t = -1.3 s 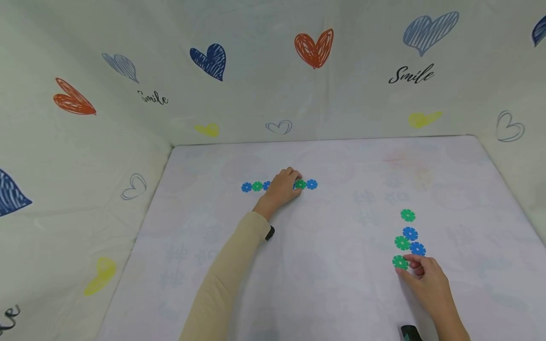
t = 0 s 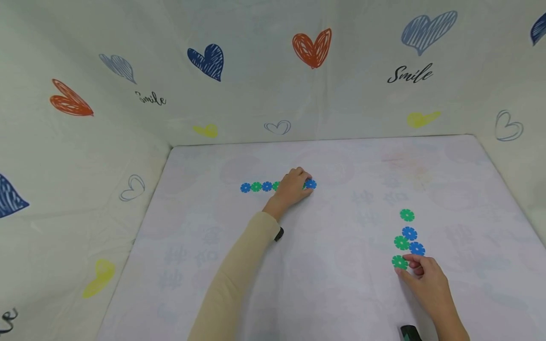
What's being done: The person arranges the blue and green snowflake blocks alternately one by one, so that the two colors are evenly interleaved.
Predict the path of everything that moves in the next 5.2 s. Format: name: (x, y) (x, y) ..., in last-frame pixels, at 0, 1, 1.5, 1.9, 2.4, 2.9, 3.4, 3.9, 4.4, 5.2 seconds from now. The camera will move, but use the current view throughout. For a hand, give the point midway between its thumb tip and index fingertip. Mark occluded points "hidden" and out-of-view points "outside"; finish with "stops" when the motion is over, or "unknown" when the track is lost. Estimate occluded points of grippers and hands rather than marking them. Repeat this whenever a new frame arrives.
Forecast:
green snowflake block: (400, 262) (400, 262) (399, 262) (399, 262) (396, 258) (377, 234) (354, 212) (338, 197) (329, 189) (324, 184)
right hand: (403, 267) (403, 267) (403, 268) (403, 267) (400, 262) (380, 235) (356, 213) (340, 199) (331, 189) (324, 182)

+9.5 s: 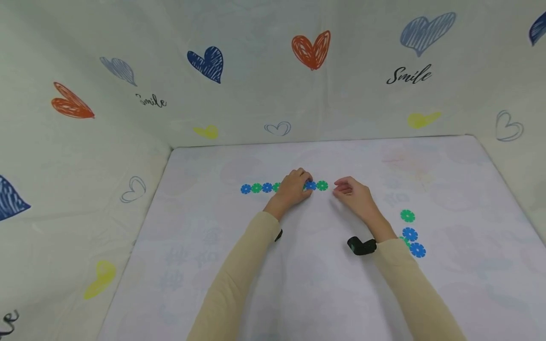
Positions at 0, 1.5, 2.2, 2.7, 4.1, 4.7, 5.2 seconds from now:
right hand: (334, 189) (404, 225) (428, 247) (423, 251) stops

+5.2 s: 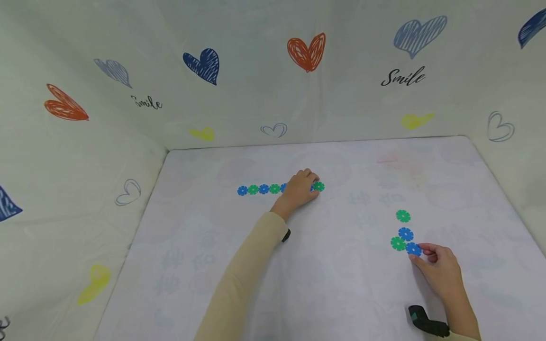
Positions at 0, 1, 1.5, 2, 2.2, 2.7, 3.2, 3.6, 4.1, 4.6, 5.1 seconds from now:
blue snowflake block: (414, 249) (413, 249) (413, 249) (414, 249) (413, 249) (413, 248) (409, 242) (386, 227) (360, 207) (344, 192) (334, 187)
right hand: (419, 254) (419, 253) (418, 254) (418, 254) (419, 253) (419, 252) (413, 244) (389, 228) (362, 207) (345, 192) (335, 185)

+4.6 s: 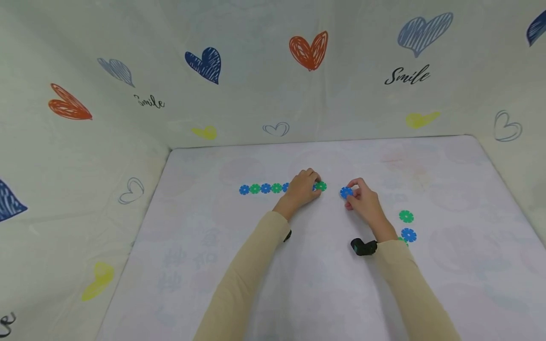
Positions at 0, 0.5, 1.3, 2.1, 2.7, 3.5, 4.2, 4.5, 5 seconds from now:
blue snowflake block: (346, 192) (336, 187) stops
right hand: (348, 192) (337, 185) (333, 183) (332, 184) (334, 185) (334, 186) (334, 186) (333, 186) (339, 189)

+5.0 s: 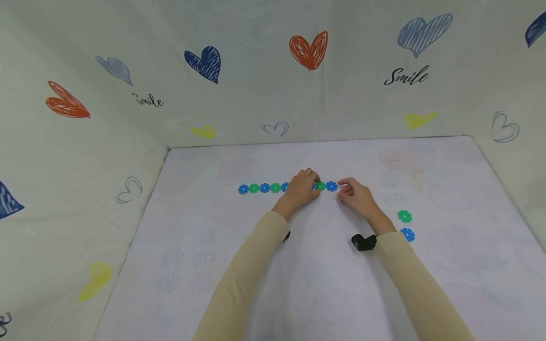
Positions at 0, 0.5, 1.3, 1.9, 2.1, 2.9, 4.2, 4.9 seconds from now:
left hand: (318, 186) (317, 186) (317, 186) (317, 186) (318, 186) (318, 186) (327, 185) (331, 186)
right hand: (338, 189) (368, 205) (411, 216) stops

